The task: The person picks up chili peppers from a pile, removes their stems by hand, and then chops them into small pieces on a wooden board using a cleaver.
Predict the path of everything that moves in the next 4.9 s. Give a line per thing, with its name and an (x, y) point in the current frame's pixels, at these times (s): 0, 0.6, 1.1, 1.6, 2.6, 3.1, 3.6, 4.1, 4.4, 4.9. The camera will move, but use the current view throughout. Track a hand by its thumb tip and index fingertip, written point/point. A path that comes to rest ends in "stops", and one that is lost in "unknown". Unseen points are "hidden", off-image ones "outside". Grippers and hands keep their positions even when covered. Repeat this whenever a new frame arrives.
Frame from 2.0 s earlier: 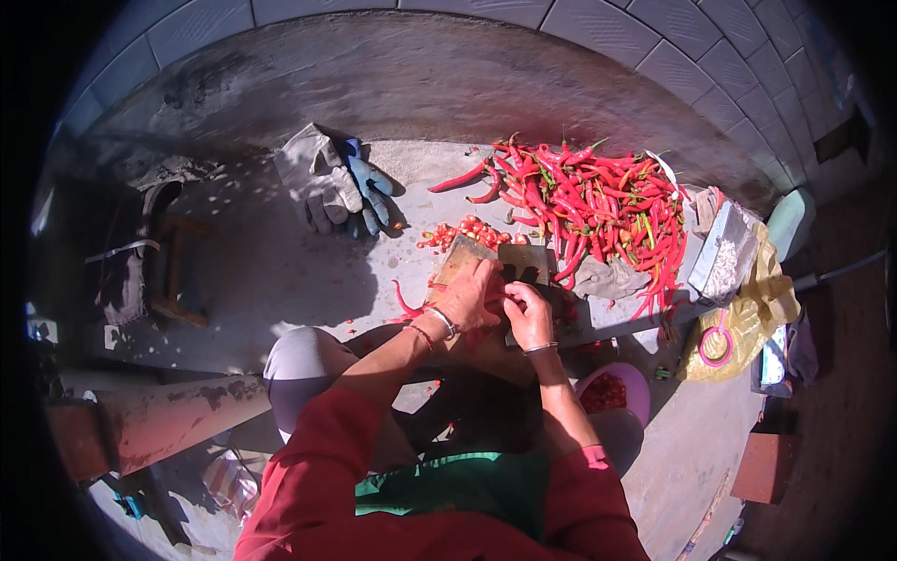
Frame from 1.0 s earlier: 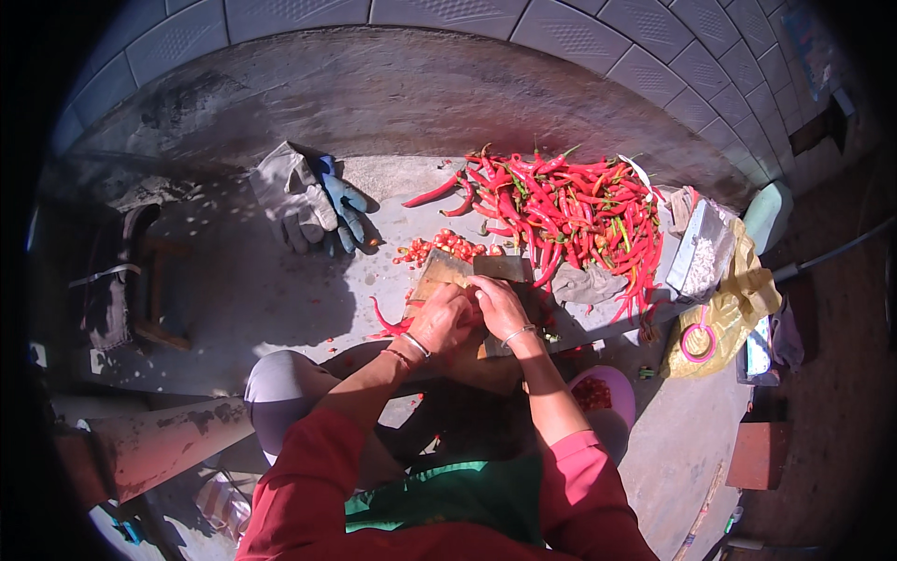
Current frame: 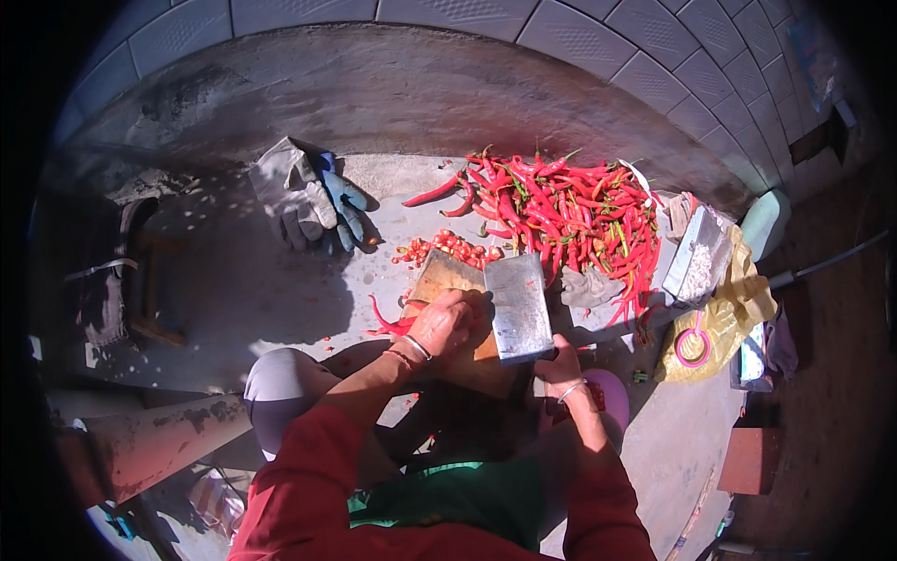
steel cleaver: (519, 310) (520, 304) (505, 305) (518, 308) (528, 283) (528, 283) (530, 307) (521, 292) (510, 292) (505, 291)
left hand: (461, 330)/(466, 319) (472, 326)/(476, 323) (470, 328)/(476, 320) (475, 325)/(478, 318) (477, 328)/(479, 317) (479, 328)/(485, 320) (479, 327)/(484, 317) (480, 328)/(486, 317) stops
right hand: (535, 362)/(539, 350) (531, 354)/(536, 345) (516, 357)/(524, 343) (526, 351)/(532, 345) (498, 320)/(500, 317) (516, 319)/(518, 308) (533, 350)/(546, 334) (524, 352)/(538, 336) (518, 348)/(529, 329) (514, 346)/(525, 330)

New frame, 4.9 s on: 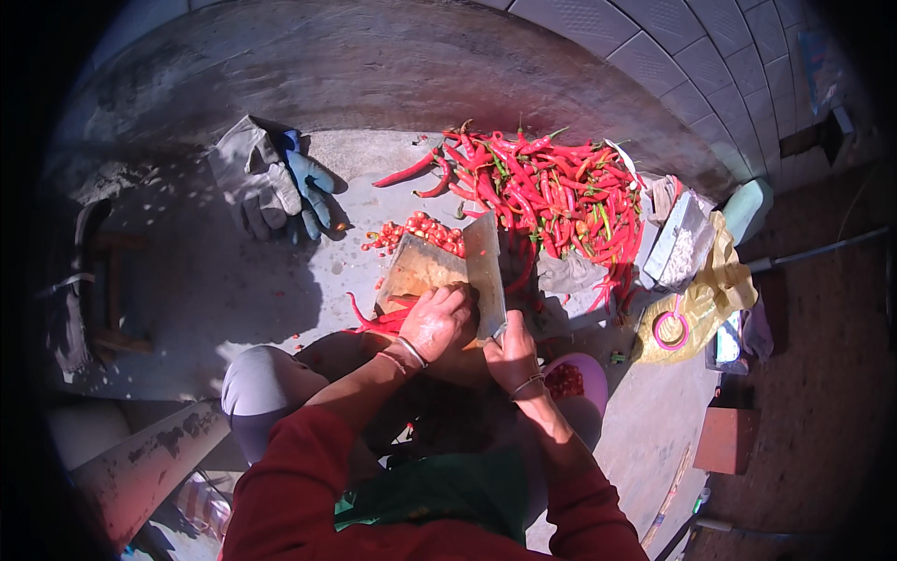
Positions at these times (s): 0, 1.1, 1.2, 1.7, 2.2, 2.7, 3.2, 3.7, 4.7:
steel cleaver: (485, 280) (522, 262) (524, 262) (513, 250) (518, 251) (518, 251) (518, 251) (518, 251) (546, 251)
left hand: (458, 326)/(468, 311) (456, 319)/(461, 311) (455, 317)/(461, 311) (453, 308)/(458, 303) (458, 305)/(460, 303) (461, 306)/(464, 301) (459, 306)/(463, 300) (460, 315)/(462, 305) (457, 321)/(456, 304)
right hand: (494, 338)/(506, 321) (522, 314)/(530, 303) (525, 307)/(532, 296) (531, 288)/(542, 270) (479, 315)/(481, 309) (485, 378)/(478, 367) (441, 405)/(435, 396) (541, 332)/(544, 324) (544, 317)/(557, 304)

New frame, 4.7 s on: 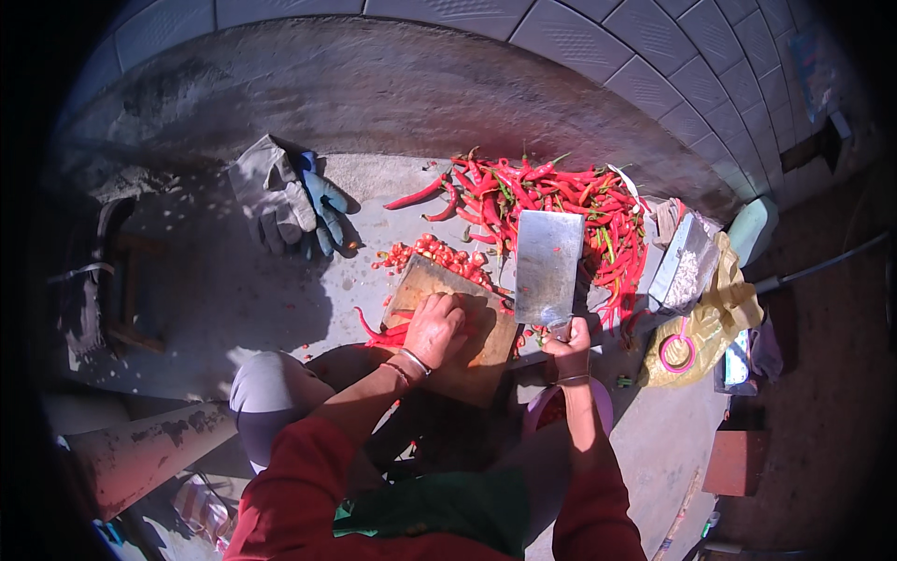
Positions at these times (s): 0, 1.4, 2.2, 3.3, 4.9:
steel cleaver: (548, 272) (472, 304) (473, 294) (464, 307) (452, 286)
right hand: (546, 337)/(559, 324) (504, 357)/(508, 342) (492, 347)/(502, 329) (493, 365)/(499, 349) (472, 338)/(483, 322)

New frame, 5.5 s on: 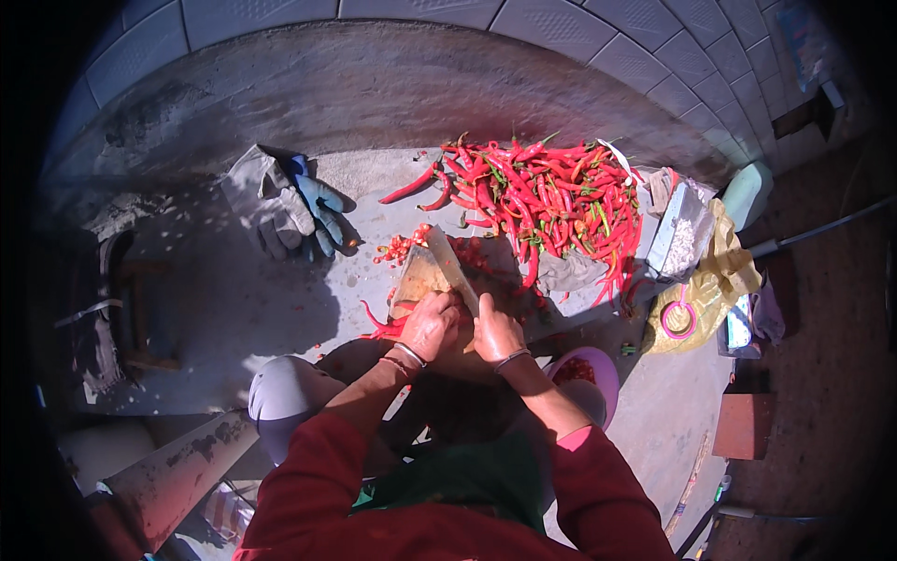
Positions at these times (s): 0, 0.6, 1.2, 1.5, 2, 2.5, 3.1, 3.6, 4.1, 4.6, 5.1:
steel cleaver: (454, 272) (457, 282) (449, 275) (457, 281) (454, 274) (453, 294) (455, 292) (443, 272) (442, 273) (441, 273) (456, 269)
right hand: (475, 322)/(485, 307) (485, 333)/(492, 316) (472, 325)/(481, 308) (484, 334)/(492, 318) (473, 322)/(484, 307) (482, 346)/(486, 328) (484, 344)/(490, 324) (464, 325)/(475, 309) unknown

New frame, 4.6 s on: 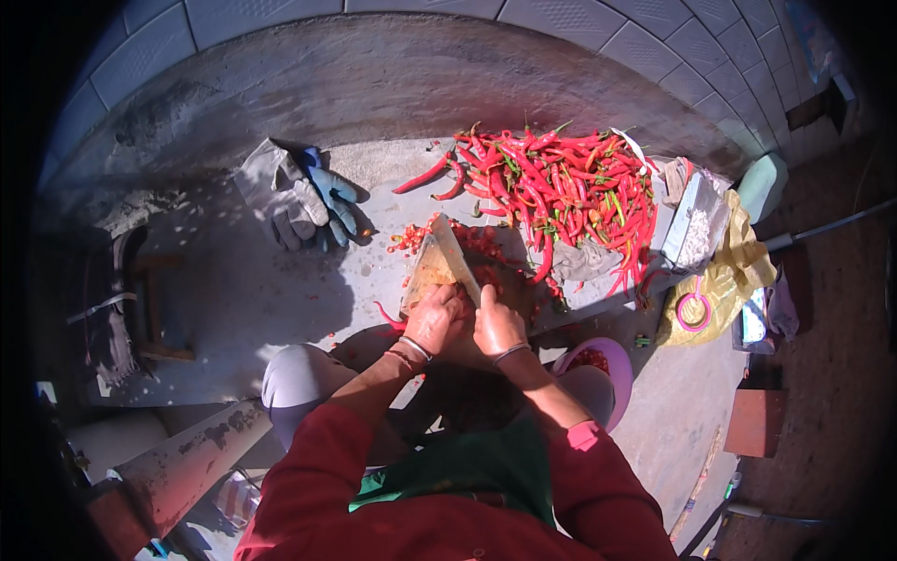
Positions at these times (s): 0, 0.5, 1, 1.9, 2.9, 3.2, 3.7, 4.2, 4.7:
steel cleaver: (457, 262) (471, 259) (474, 278) (471, 283) (456, 268) (467, 262) (452, 270) (457, 261) (457, 261)
right hand: (477, 313)/(489, 298) (489, 308)/(500, 292) (504, 329)/(509, 310) (502, 339)/(505, 317) (480, 317)/(490, 303) (491, 315)/(501, 299) (477, 321)/(485, 305) (480, 312)/(490, 294) (480, 311)/(491, 295)

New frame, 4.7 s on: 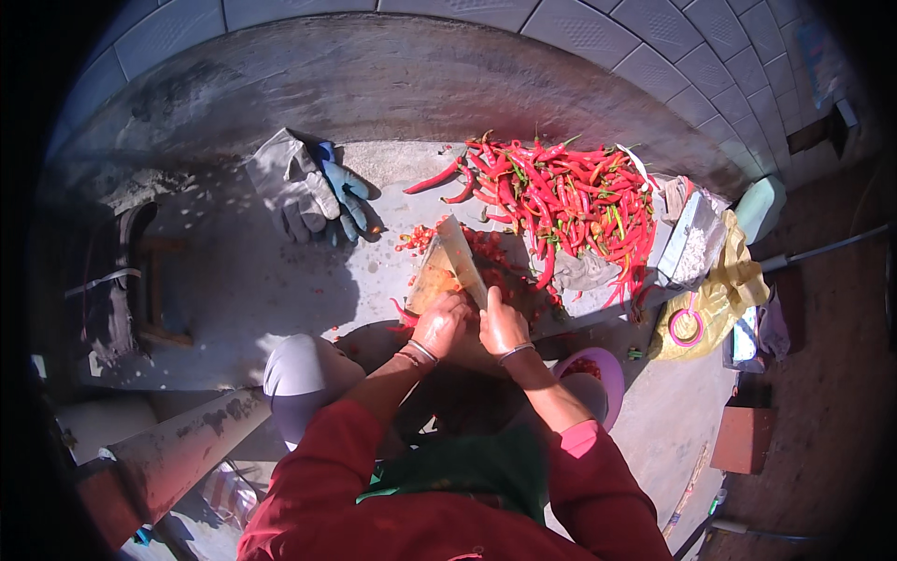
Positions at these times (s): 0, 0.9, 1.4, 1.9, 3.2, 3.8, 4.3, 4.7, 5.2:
steel cleaver: (462, 264) (461, 266) (464, 285) (464, 260) (457, 269) (452, 274) (456, 286) (460, 269) (460, 265)
right hand: (482, 313)/(493, 298) (482, 320)/(491, 306) (492, 342)/(497, 322) (485, 315)/(495, 302) (475, 321)/(487, 305) (474, 328)/(483, 315) (484, 335)/(489, 319) (474, 324)/(488, 305) (475, 318)/(489, 300)

